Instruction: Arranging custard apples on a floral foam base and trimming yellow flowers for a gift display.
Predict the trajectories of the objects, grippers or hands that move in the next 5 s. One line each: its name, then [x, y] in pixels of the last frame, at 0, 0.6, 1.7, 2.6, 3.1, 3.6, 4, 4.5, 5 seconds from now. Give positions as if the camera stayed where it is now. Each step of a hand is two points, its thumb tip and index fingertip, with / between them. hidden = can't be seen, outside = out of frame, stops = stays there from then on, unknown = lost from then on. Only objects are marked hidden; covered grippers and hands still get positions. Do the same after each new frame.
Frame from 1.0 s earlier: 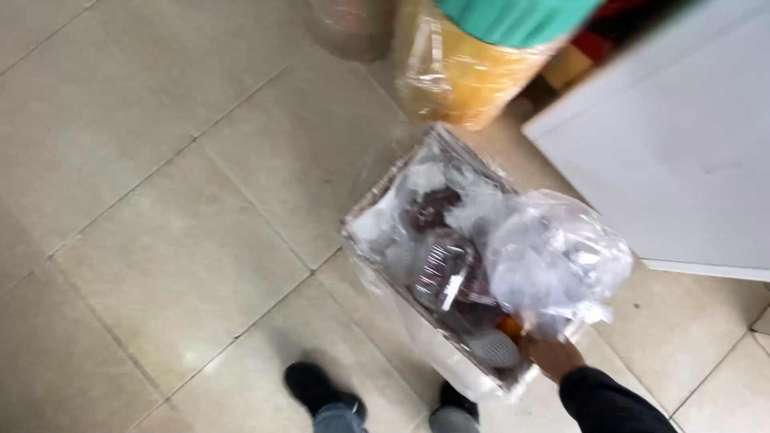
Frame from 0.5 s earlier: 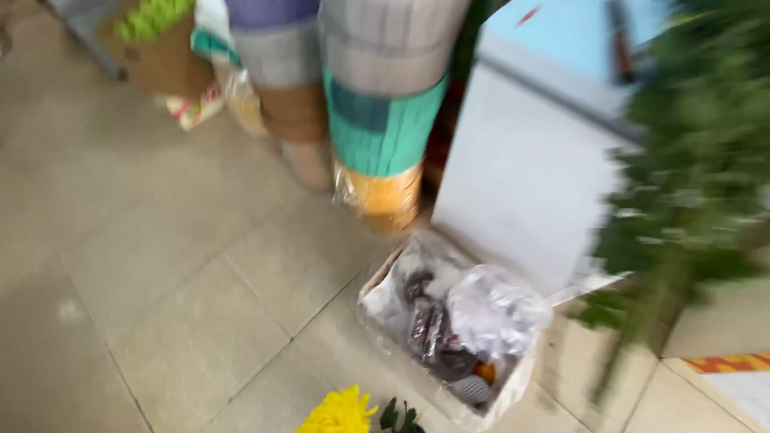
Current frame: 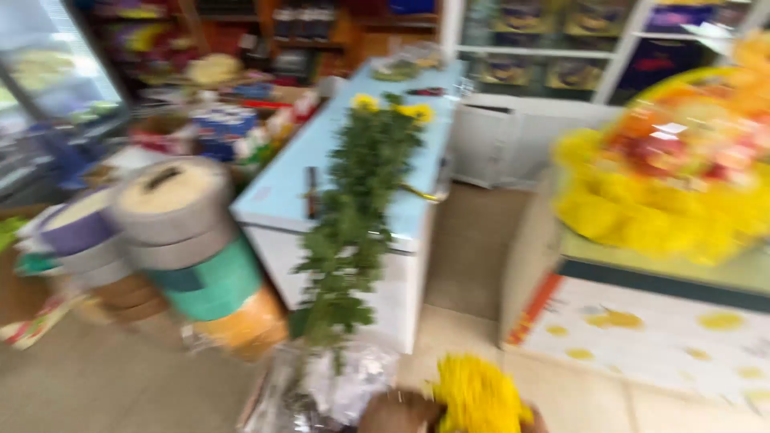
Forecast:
yellow chrysanthemum with short leafy stem: [475, 397] outside outside outside outside outside outside outside outside
right hand: [468, 424]/[468, 402] outside outside outside outside outside outside outside outside

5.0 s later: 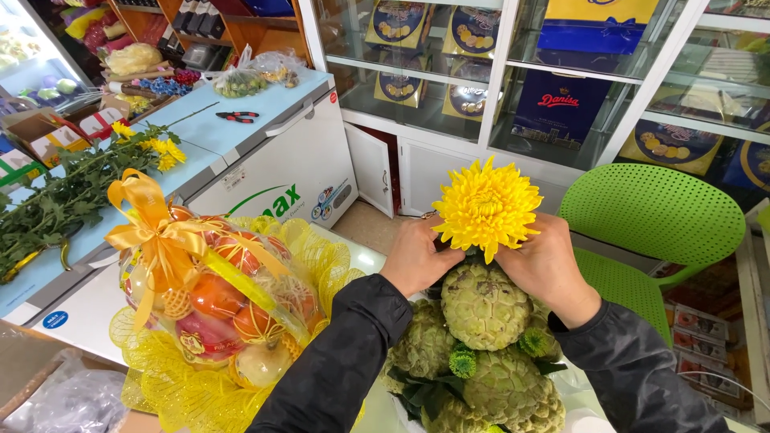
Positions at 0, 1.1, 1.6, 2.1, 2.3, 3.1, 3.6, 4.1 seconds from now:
yellow chrysanthemum with short leafy stem: [486, 210] [494, 230] [494, 230] hidden hidden hidden hidden hidden
left hand: [472, 240]/[467, 235] [433, 275]/[437, 231] outside outside outside outside [19, 216]/[22, 218] [16, 213]/[17, 226]
right hand: [486, 228]/[501, 246] [529, 274]/[527, 227] outside unknown

